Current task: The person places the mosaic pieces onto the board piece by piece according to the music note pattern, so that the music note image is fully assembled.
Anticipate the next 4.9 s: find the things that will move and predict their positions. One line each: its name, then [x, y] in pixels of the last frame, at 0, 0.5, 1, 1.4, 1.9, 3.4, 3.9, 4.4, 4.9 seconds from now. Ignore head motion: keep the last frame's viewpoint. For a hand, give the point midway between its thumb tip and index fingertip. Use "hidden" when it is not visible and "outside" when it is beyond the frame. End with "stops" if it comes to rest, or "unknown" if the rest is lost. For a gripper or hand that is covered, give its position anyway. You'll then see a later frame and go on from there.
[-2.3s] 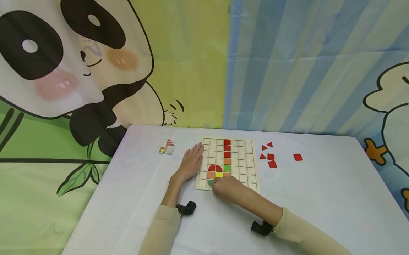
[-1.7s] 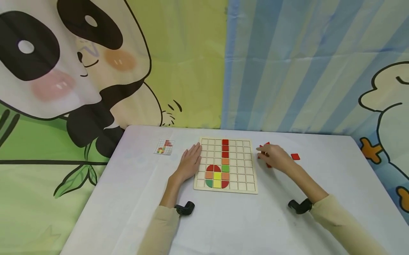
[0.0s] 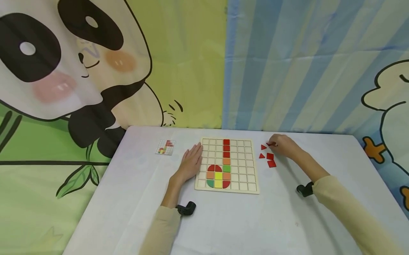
red triangle tile: [269, 144] [247, 140] [232, 142] stops
red square tile: [272, 164] [272, 164] [272, 164] [272, 164] [272, 164] [272, 164] [271, 165] [271, 166] [242, 151]
right hand: [268, 147] [244, 142] [230, 144] [230, 144] [229, 143] [276, 166] [271, 172] [269, 168] [241, 155]

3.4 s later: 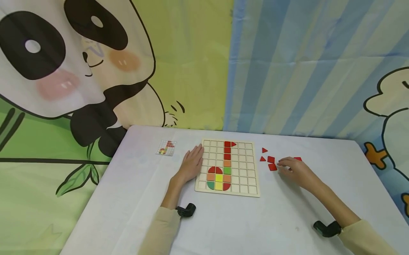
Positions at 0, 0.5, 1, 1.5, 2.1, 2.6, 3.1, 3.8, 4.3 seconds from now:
red square tile: [272, 167] [272, 169] [272, 169] [243, 153] [234, 151] stops
right hand: [277, 169] [272, 175] [270, 171] [242, 158] [233, 154] [232, 153] [234, 153] [262, 166] [260, 163]

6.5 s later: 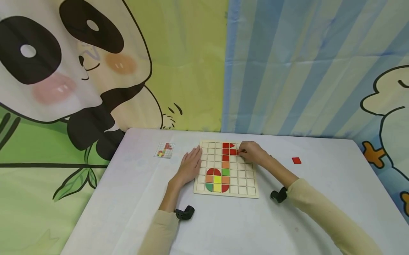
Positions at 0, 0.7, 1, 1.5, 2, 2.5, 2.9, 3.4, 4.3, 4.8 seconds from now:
red square tile: [297, 160] [297, 160] [297, 160] [296, 160] [296, 161] [273, 158] [237, 161] [233, 159] stops
right hand: [237, 156] [242, 170] [249, 174] [282, 163] [295, 163] [272, 162] [236, 164] [231, 161] [231, 163] [241, 162]

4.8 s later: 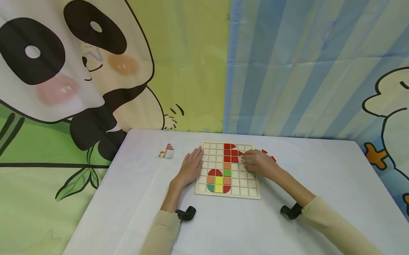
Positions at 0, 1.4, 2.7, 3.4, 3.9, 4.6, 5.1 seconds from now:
red square tile: [273, 159] [272, 160] [242, 160] stops
red triangle tile: [264, 152] [264, 152] [264, 152] [264, 152] [264, 152] [265, 151] [253, 159]
right hand: [242, 163] [269, 163] [239, 163] [246, 156] [259, 152] [261, 154] [249, 161]

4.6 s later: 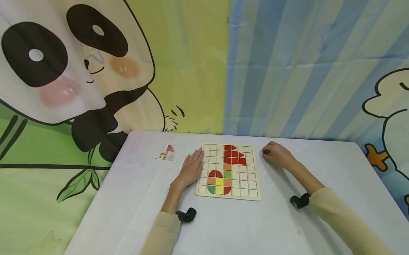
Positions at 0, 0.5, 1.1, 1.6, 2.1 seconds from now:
red triangle tile: [265, 152] [253, 160] [249, 161] [249, 161] hidden
right hand: [261, 155] [249, 162] stops

